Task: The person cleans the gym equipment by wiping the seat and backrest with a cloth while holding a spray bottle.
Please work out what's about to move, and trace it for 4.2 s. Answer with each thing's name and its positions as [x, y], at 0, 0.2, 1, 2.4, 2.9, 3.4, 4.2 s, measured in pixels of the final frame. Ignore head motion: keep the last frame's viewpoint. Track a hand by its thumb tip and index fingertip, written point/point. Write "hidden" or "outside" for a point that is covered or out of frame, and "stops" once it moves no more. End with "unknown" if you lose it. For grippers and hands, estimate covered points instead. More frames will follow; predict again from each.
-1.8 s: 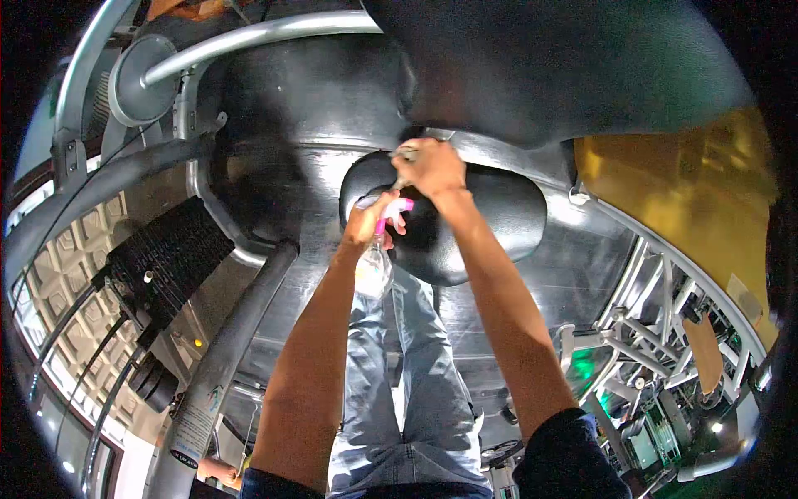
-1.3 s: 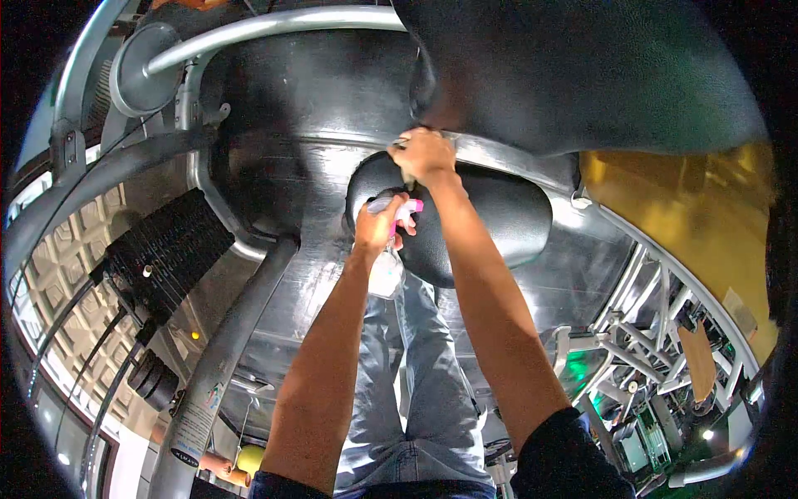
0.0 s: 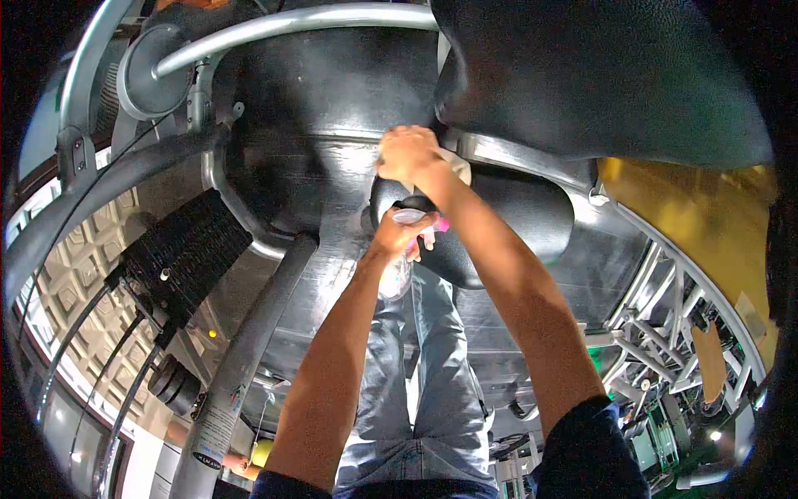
clear spray bottle with pink nozzle: [398, 263] [399, 266] [364, 277] [403, 266] [400, 264] [399, 263] [452, 287]
beige cleaning cloth: [439, 166] [412, 171] [412, 188] [479, 214] [496, 213] [509, 218] [513, 247]
left hand: [435, 214]/[434, 225] [434, 223]/[430, 229] [384, 261]/[380, 264] [421, 234]/[421, 235] [428, 234]/[428, 239] [424, 230]/[424, 232] [488, 262]/[482, 260]
right hand: [382, 163]/[390, 147] [363, 204]/[362, 186] [407, 184]/[403, 180] [448, 214]/[444, 198] [473, 211]/[467, 196] [499, 212]/[494, 199] [506, 250]/[502, 235]

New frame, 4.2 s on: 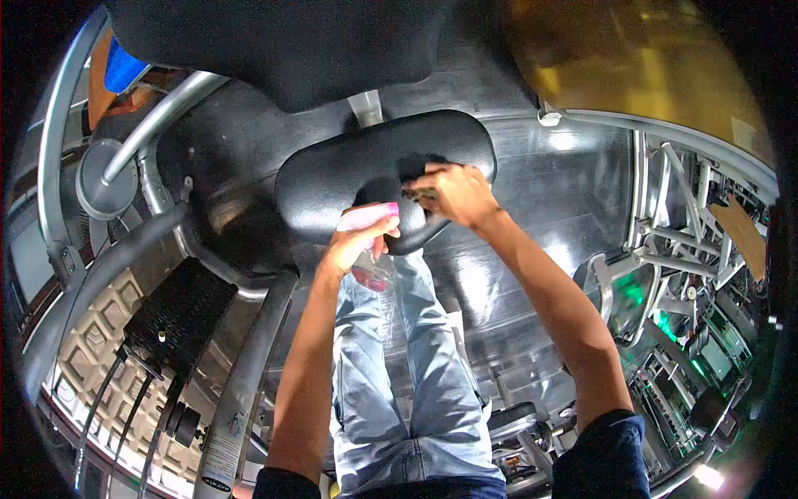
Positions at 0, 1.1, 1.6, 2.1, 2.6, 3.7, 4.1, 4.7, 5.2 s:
beige cleaning cloth: [430, 192] [455, 159] [473, 158] [474, 180] [482, 184] [494, 167] [497, 191] [470, 220] [491, 193]
left hand: [394, 215]/[395, 218] [386, 208]/[387, 209] [388, 199]/[390, 207] [383, 187]/[391, 205] stops
right hand: [423, 198]/[413, 186] [432, 154]/[427, 141] [461, 157]/[458, 145] [465, 180]/[461, 166] [478, 181]/[474, 167] [501, 151]/[504, 146] [502, 170]/[503, 171] [477, 208]/[480, 202] [500, 179]/[507, 178]

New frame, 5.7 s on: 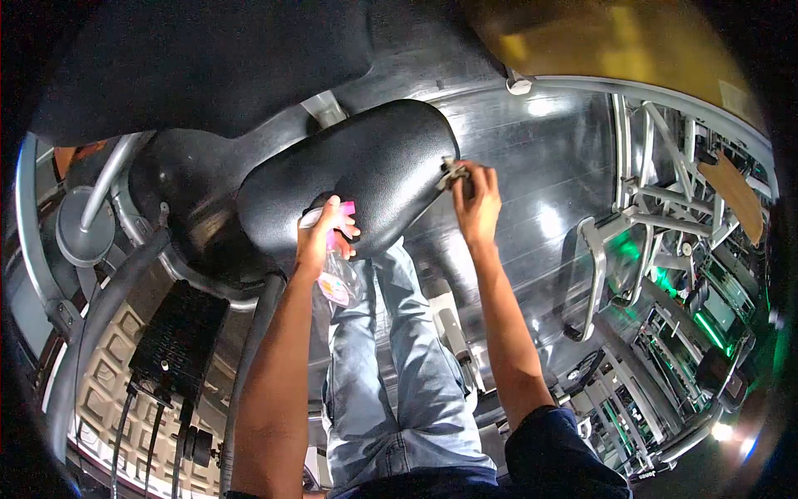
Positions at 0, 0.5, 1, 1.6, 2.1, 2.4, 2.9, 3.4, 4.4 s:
clear spray bottle with pink nozzle: [334, 264] [335, 265] [333, 265] [331, 269] [333, 278] [313, 290] [295, 312] [288, 306] [284, 308]
beige cleaning cloth: [454, 176] [420, 196] [408, 215] [396, 228] [381, 234] [375, 188] [358, 200] [329, 216] [326, 227]
left hand: [331, 193]/[348, 215] [338, 195]/[351, 214] [338, 197]/[352, 219] [332, 200]/[350, 222] [322, 215]/[346, 224] [306, 230]/[319, 237] [291, 269]/[301, 270] [287, 288]/[290, 284] [278, 291]/[277, 286]
right hand: [461, 175]/[464, 160] [424, 201]/[421, 182] [408, 220]/[398, 205] [404, 235]/[389, 223] [387, 238]/[371, 229] [370, 193]/[361, 181] [355, 201]/[340, 191] [334, 218]/[322, 211] [306, 255]/[307, 252]

